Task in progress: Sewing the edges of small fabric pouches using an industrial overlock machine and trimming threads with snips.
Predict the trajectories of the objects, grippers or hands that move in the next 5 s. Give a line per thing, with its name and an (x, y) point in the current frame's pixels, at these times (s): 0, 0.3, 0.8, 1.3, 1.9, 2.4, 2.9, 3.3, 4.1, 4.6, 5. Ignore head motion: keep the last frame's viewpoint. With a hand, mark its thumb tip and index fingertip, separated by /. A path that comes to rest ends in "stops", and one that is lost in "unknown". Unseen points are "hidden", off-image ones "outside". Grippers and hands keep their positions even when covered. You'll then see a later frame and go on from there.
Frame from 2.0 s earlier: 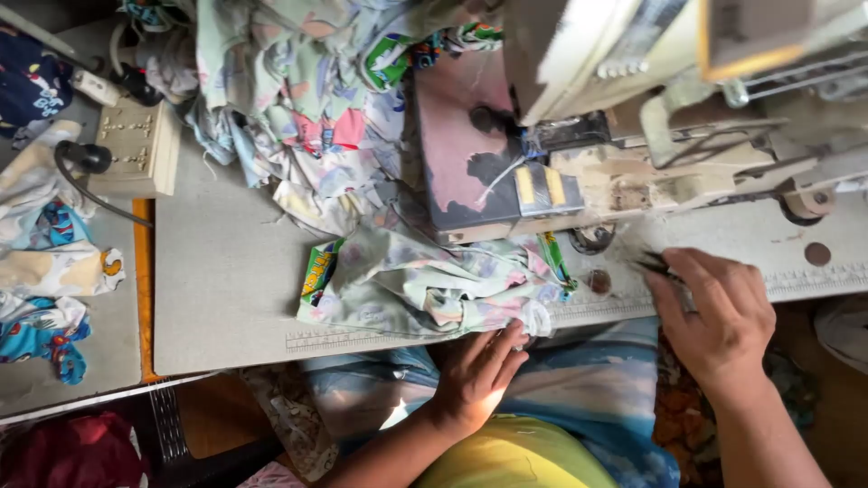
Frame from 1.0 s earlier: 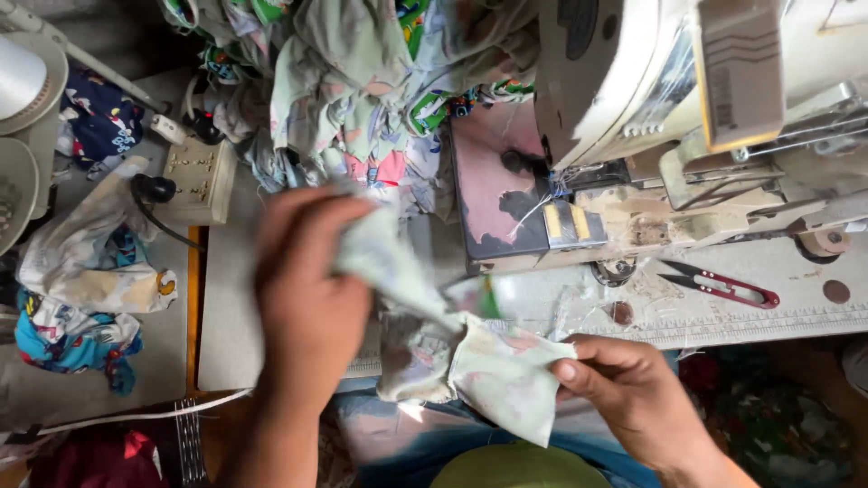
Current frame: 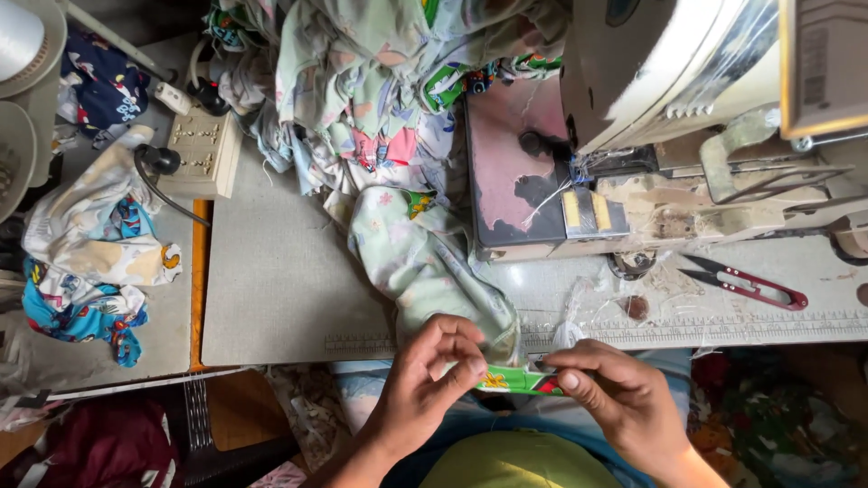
green cartoon-print fabric piece with pale reverse: (437, 291) (436, 287) (431, 282) (430, 284) (496, 250) (510, 242) (509, 249) (504, 240) (503, 231) (492, 220) (501, 255)
left hand: (480, 363)/(479, 343) (507, 373)/(510, 357) (497, 368)/(501, 350) (472, 377)/(477, 364) (560, 134)/(546, 140) (550, 125)/(547, 122) (548, 135)/(541, 147) (544, 118)/(534, 122) (548, 99)/(548, 100) (562, 133)/(555, 132) (605, 182)/(582, 189)
right hand: (563, 377)/(546, 362) (556, 407)/(551, 378) (541, 383)/(545, 352) (559, 380)/(552, 357) (572, 240)/(559, 276) (581, 255)/(565, 265) (574, 264)/(558, 291) (583, 255)/(565, 262) (586, 247)/(565, 271) (628, 218)/(615, 246) (646, 220)/(644, 224)

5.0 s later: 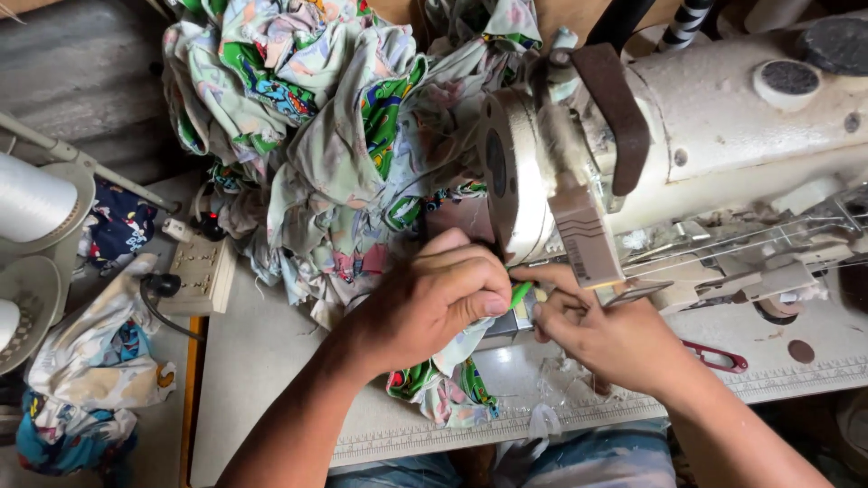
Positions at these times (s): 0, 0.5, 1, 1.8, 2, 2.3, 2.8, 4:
green cartoon-print fabric piece with pale reverse: (448, 359) (451, 332) (457, 384) (462, 352) (467, 345) (455, 329) (471, 350) (459, 318)
left hand: (507, 303)/(498, 304) (483, 258)/(476, 254) (525, 320)/(515, 319) (501, 317)/(492, 293) (493, 296)/(501, 280) (472, 248)/(468, 241) (507, 343)/(491, 350) (526, 344)/(513, 365)
right hand: (567, 315)/(567, 318) (535, 293)/(534, 307) (512, 346)/(517, 354) (522, 380)/(526, 398) (522, 396)/(522, 401) (515, 350)/(513, 360) (504, 388)/(501, 380) (530, 352)/(521, 330)

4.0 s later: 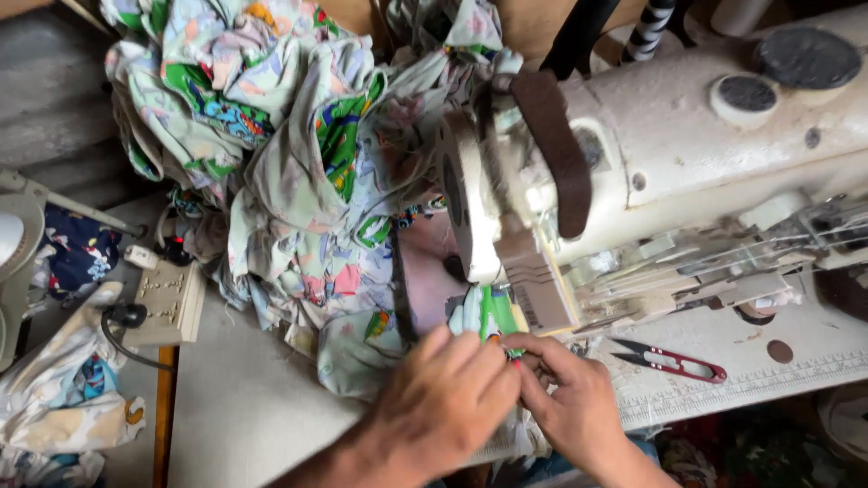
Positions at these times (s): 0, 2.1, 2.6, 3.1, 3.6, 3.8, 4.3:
red-handled thread snips: (670, 362) (670, 362) (560, 342) (466, 318) (491, 394) (529, 386) (465, 384)
green cartoon-print fabric piece with pale reverse: (441, 339) (418, 345) (426, 395) (420, 395) (387, 398) (432, 429) (411, 402)
left hand: (509, 368)/(497, 390) (395, 244)/(395, 236) (413, 314)/(404, 327) (403, 334)/(399, 351) (461, 406)/(450, 370) (443, 381)/(446, 384) (428, 395)/(435, 396)
right hand: (516, 368)/(506, 345) (706, 364)/(695, 356) (553, 354)/(561, 307) (463, 346)/(467, 304) (473, 399)/(472, 384) (487, 410)/(506, 344) (473, 395)/(474, 373)

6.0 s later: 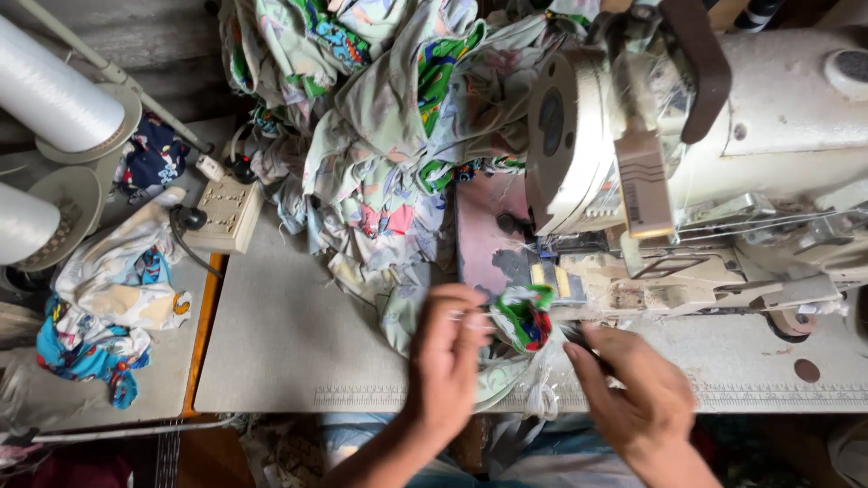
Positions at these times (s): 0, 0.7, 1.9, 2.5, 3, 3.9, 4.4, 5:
red-handled thread snips: (586, 342) (660, 355) (681, 363) stops
green cartoon-print fabric piece with pale reverse: (488, 339) (469, 346) (465, 422) (458, 379) (443, 375) (462, 396) (465, 345) (492, 338)
left hand: (472, 318)/(483, 314) (486, 443)/(461, 439) (365, 365)/(364, 343) (455, 350)/(454, 370) (507, 397)/(502, 360) (458, 431)/(463, 418) (514, 212)/(498, 223) (520, 213)/(524, 201)
right hand: (571, 352)/(586, 336) (647, 355)/(664, 336) (620, 443)/(608, 412) (541, 370)/(532, 348) (554, 414)/(540, 380) (547, 446)/(541, 414) (531, 319)/(518, 342) (546, 347)/(534, 366)

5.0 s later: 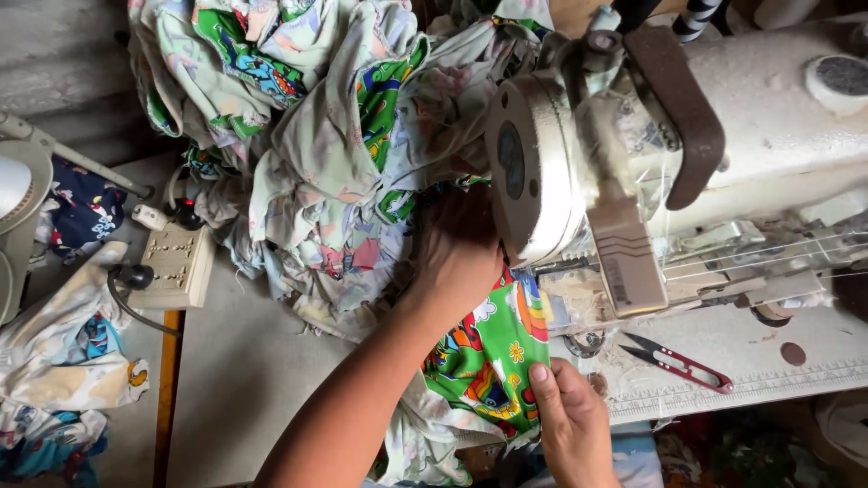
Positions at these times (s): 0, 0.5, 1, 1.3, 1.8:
green cartoon-print fabric piece with pale reverse: (481, 363) (474, 343) (462, 326) (420, 349) (461, 320)
left hand: (494, 234)/(497, 222) (469, 215)/(484, 217) (411, 340)/(407, 349) (327, 437)/(341, 429) unknown
right hand: (538, 370)/(529, 391) (537, 381)/(524, 405) (563, 336)/(539, 361) (450, 387)/(422, 381) (383, 370)/(391, 355)

